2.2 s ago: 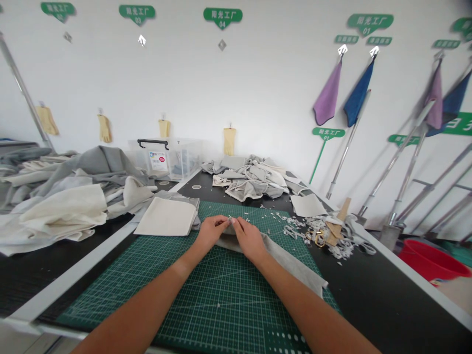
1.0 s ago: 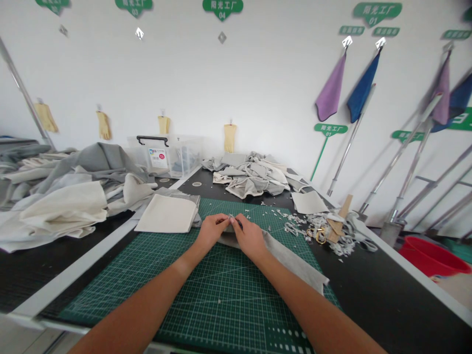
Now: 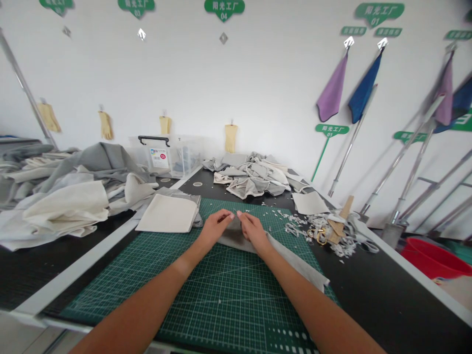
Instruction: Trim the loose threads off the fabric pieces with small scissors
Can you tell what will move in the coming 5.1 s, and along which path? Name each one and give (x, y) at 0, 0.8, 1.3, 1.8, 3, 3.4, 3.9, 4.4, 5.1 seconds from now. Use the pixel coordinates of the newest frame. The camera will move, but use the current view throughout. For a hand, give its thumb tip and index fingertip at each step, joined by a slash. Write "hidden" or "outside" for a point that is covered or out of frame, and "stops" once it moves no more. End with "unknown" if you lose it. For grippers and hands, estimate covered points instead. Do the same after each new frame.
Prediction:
gray fabric piece: (273, 246) (248, 243) (247, 242) (247, 242) (250, 246) (250, 246) (249, 238) (248, 234) (248, 231)
small blue thread scissors: (242, 217) (243, 217) (246, 217) (246, 219) (250, 220) (260, 233) (256, 214) (256, 211) (262, 213)
left hand: (232, 216)/(234, 218) (230, 215)/(232, 215) (229, 214)/(230, 216) (227, 213)/(228, 215) (226, 211)/(228, 212) (213, 202)/(215, 202) (210, 201)/(211, 199) stops
right hand: (239, 212)/(243, 226) (236, 217)/(237, 224) (239, 217)/(241, 219) (238, 219)/(242, 223) (242, 219)/(250, 229) (248, 224)/(257, 234) (249, 222)/(246, 226) (253, 213)/(248, 223) (260, 218)/(259, 222)

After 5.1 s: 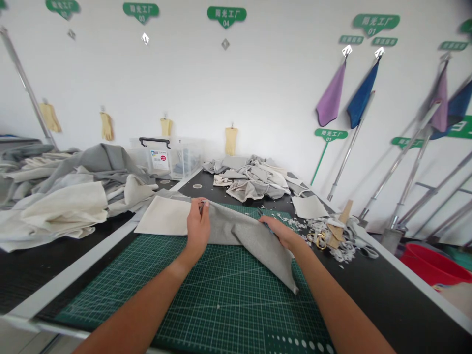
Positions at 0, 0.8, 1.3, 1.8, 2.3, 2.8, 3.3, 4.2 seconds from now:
small blue thread scissors: (263, 216) (272, 221) (280, 220) (279, 237) (279, 238) (285, 232) (290, 225) (298, 220)
right hand: (260, 221)/(259, 226) (267, 220)/(265, 226) (278, 228)/(279, 236) (275, 243)/(286, 254) (278, 251)/(275, 251) unknown

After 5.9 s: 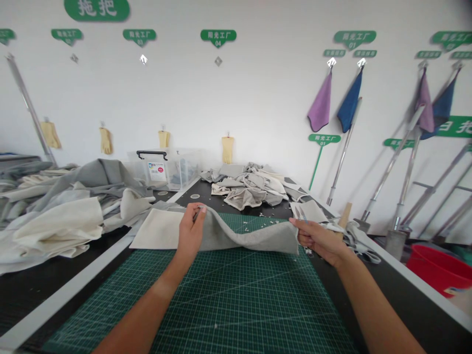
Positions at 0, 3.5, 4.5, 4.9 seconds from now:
gray fabric piece: (241, 239) (34, 273) stops
cream fabric piece: (160, 230) hidden (215, 233) (237, 274)

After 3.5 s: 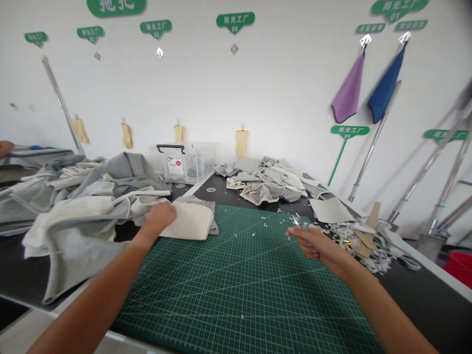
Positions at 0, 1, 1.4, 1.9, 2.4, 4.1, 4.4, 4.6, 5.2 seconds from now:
small blue thread scissors: (298, 221) (296, 219) (292, 226) (286, 236) (284, 236) (341, 241) (339, 241) (338, 241) (252, 222)
cream fabric piece: hidden (239, 226) (262, 268) (290, 297) (290, 294) (278, 282) (277, 289) stops
right hand: (292, 227)/(289, 235) (288, 226)/(284, 234) (282, 230)/(282, 235) (276, 235)/(278, 243) (275, 235)/(278, 245) (331, 245)/(347, 256) unknown

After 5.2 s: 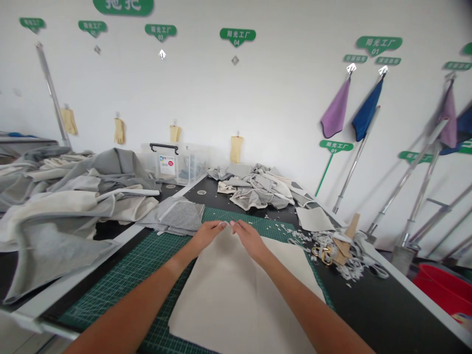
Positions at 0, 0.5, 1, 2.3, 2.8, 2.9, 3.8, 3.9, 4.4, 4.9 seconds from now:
cream fabric piece: (254, 290) (254, 301) stops

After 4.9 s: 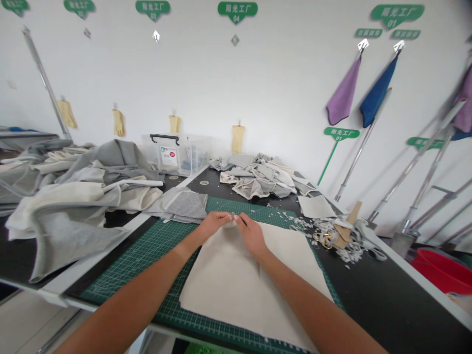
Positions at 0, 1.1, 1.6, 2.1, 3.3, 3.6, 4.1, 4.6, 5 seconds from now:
small blue thread scissors: (242, 219) (258, 206) (288, 219) (315, 231) (305, 224) (323, 220) (310, 221) (312, 226) (320, 221)
left hand: (234, 217)/(237, 221) (221, 219)/(231, 212) (226, 221)/(225, 226) (245, 231)/(245, 228) (240, 228)/(241, 227) stops
right hand: (238, 217)/(241, 227) (255, 204)/(256, 218) unknown

